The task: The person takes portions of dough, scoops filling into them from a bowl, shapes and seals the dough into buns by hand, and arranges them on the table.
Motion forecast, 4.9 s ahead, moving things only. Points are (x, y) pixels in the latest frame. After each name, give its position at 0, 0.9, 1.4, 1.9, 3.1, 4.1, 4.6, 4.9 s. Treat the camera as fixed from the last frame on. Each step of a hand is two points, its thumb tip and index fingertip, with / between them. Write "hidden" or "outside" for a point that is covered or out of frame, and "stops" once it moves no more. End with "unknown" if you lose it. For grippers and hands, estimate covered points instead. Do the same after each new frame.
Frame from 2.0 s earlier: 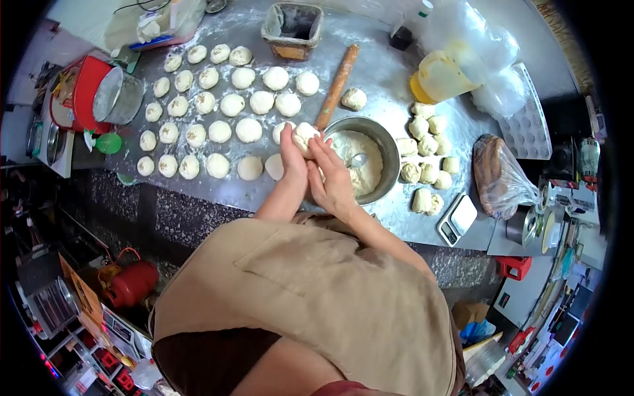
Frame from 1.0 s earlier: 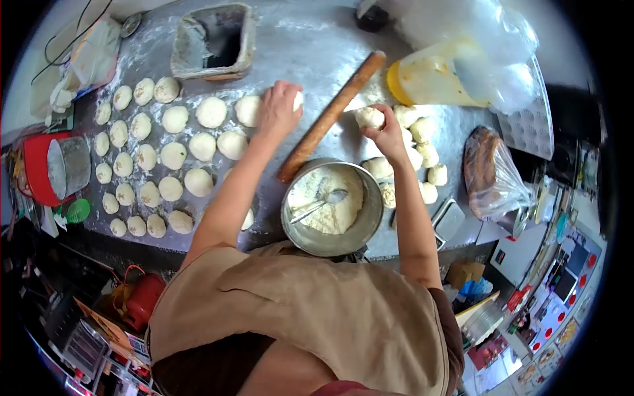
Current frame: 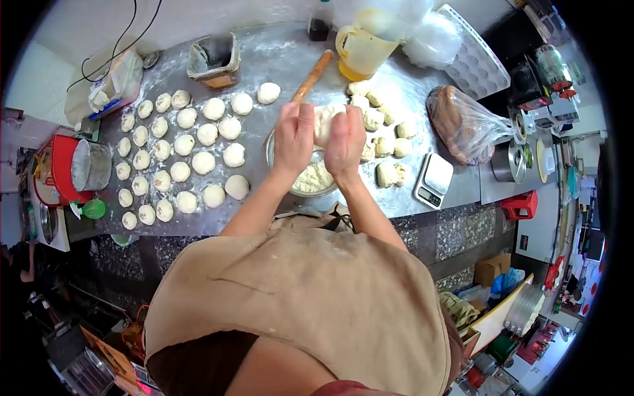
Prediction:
white dough portion: (326, 124) (341, 127) (328, 135) (307, 118) (187, 368) outside outside outside
left hand: (306, 105)/(309, 108) (335, 152)/(319, 122) (317, 119)/(312, 121) (280, 109)/(292, 117) (184, 362)/(170, 359) outside outside outside
right hand: (329, 116)/(333, 104) (367, 108)/(327, 109) (345, 118)/(337, 131) (346, 108)/(331, 109) (186, 344)/(179, 338) outside outside outside

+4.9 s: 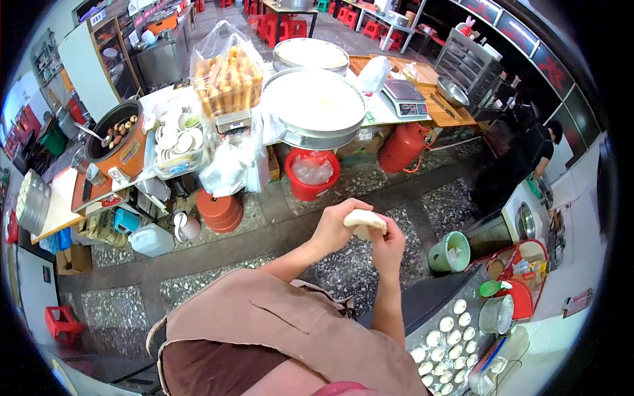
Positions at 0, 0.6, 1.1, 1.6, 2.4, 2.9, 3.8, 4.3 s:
white dough portion: (365, 223) (383, 226) (401, 232) (424, 271) (416, 247) (427, 290) (410, 394) outside
left hand: (362, 222)/(368, 208) (385, 230)/(390, 215) (396, 227)/(404, 216) (425, 271)/(434, 263) (415, 244)/(421, 237) (437, 283)/(442, 280) (421, 385)/(424, 387) outside
right hand: (373, 224)/(372, 218) (390, 229)/(394, 222) (412, 236)/(415, 231) (433, 272)/(437, 267) (430, 249)/(434, 244) (435, 298)/(435, 296) outside outside

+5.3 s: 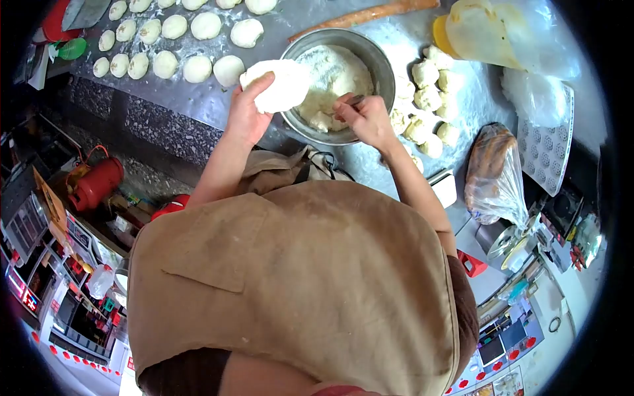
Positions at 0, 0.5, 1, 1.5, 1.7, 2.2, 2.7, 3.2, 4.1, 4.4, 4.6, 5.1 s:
white dough portion: (276, 85) (322, 94) (306, 82) (187, 188) (180, 256) (232, 309) (240, 320) (233, 320) stops
metal spoon: (349, 105) (359, 98) (320, 105) hidden hidden hidden hidden hidden hidden hidden hidden hidden
left hand: (269, 74)/(274, 64) (292, 63)/(325, 65) (269, 55)/(304, 52) (159, 185)/(171, 171) (163, 256)/(166, 249) (224, 316)/(220, 307) (239, 330)/(231, 319) (234, 329)/(225, 319) (236, 328)/(226, 320) (240, 328)/(231, 320) (237, 325)/(228, 317) (235, 325)/(227, 318)
right hand: (339, 106)/(338, 109) (371, 108)/(371, 102) (336, 129)/(336, 120) (336, 90)/(319, 78) (188, 200)/(172, 203) (218, 298)/(214, 303) (195, 366)/(185, 377) (204, 373)/(205, 377) outside (217, 340)/(218, 343) (219, 302)/(219, 309) (224, 313)/(219, 318)

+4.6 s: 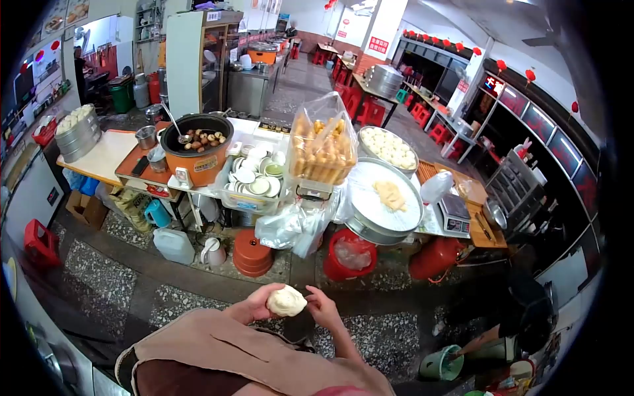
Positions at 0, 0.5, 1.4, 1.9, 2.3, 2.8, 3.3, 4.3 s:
white dough portion: (286, 301) (289, 302) (286, 311) (288, 313) (289, 310) (295, 289) (303, 301) (310, 303)
left hand: (283, 285)/(296, 291) (286, 287)/(298, 292) (285, 295)/(297, 301) (292, 301)/(299, 305) (295, 300)/(298, 301) (298, 276)/(302, 273) (307, 300)/(315, 291) (306, 298)/(312, 293)
right hand: (309, 305)/(308, 290) (304, 309)/(308, 291) (304, 317)/(303, 310) (305, 321)/(304, 315) (304, 319)/(307, 314) (312, 296)/(315, 294) (315, 306)/(319, 303) (317, 315)/(319, 314)

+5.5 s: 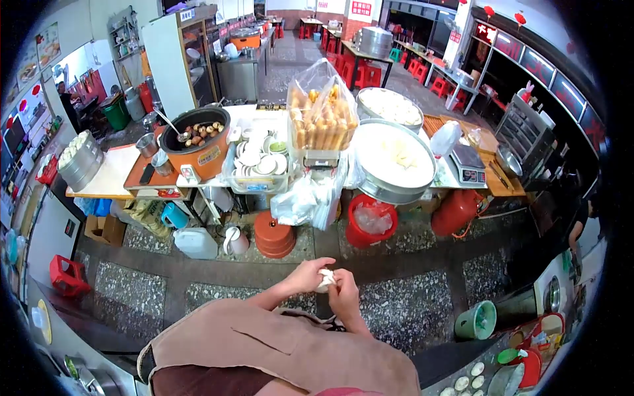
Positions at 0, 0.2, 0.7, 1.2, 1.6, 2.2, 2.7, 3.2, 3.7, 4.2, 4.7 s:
white dough portion: (326, 280) (326, 276) (327, 273) (327, 267) (323, 266) (324, 264) (342, 234) (343, 256) (347, 265) (366, 296) (389, 332)
left hand: (323, 274)/(333, 261) (324, 272)/(330, 253) (322, 272)/(330, 263) (323, 264)/(332, 243) (320, 262)/(329, 236) (322, 261)/(329, 232) (317, 212)/(330, 209) (337, 235)/(349, 249) (347, 246)/(358, 256) (371, 283)/(375, 291) (390, 323)/(392, 334)
right hand: (333, 285)/(334, 277) (333, 281)/(333, 277) (332, 279)/(334, 277) (333, 271)/(333, 266) (327, 268)/(326, 262) (328, 266)/(327, 263) (353, 240)/(355, 235) (355, 259)/(357, 252) (355, 271)/(358, 264) (374, 300)/(375, 296) (385, 337)/(391, 337)

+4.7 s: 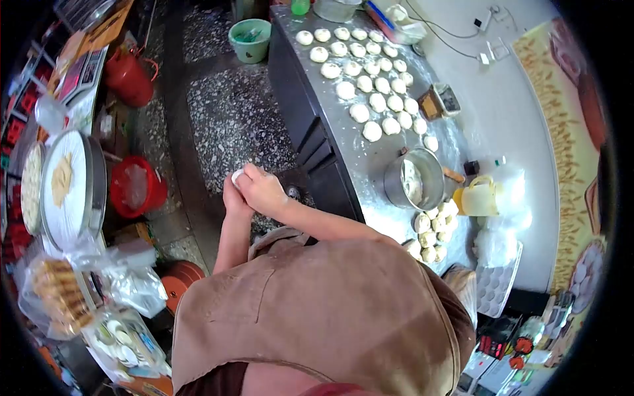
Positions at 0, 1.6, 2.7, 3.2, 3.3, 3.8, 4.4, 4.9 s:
white dough portion: (238, 178) (414, 134) hidden hidden hidden hidden (415, 138) (415, 138)
left hand: (228, 174)/(242, 168) (339, 114)/(338, 116) (217, 99)/(219, 97) (131, 140)/(133, 138) (125, 146)/(127, 145) (107, 152)/(107, 155) (290, 128)/(288, 137) (372, 141)/(373, 147)
right hand: (243, 188)/(241, 181) (408, 141)/(415, 139) (309, 83)/(311, 82) (171, 113)/(175, 111) (154, 121)/(157, 119) (122, 148)/(121, 156) (274, 117)/(280, 126) (345, 144)/(347, 149)

